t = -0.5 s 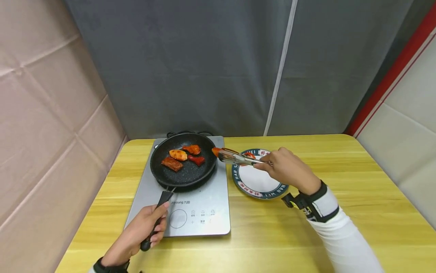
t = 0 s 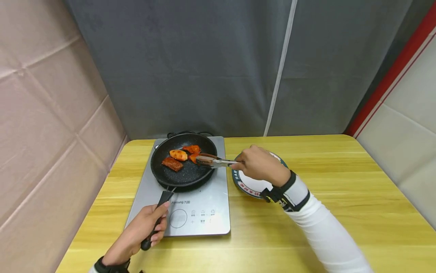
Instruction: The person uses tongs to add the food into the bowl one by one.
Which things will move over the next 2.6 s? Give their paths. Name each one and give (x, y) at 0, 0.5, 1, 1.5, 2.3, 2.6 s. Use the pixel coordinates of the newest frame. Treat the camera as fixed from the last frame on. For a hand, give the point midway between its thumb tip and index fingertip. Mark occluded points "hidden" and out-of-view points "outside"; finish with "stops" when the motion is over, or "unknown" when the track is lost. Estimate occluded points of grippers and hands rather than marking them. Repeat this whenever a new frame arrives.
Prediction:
metal tongs: (217, 162) (208, 164) (207, 164) (207, 163) (210, 158) (220, 148)
orange chicken wing: (196, 159) (189, 163) (190, 165) (193, 170) stops
right hand: (235, 170) (224, 170) (220, 168) (221, 167) (226, 167) (237, 161)

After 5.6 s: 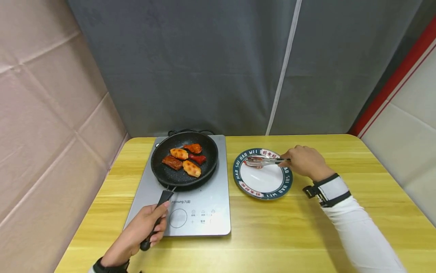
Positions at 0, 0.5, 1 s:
metal tongs: (266, 161) (261, 152) (222, 151)
red and white shrimp: (254, 163) (246, 154) (206, 154)
right hand: (281, 163) (277, 158) (245, 155)

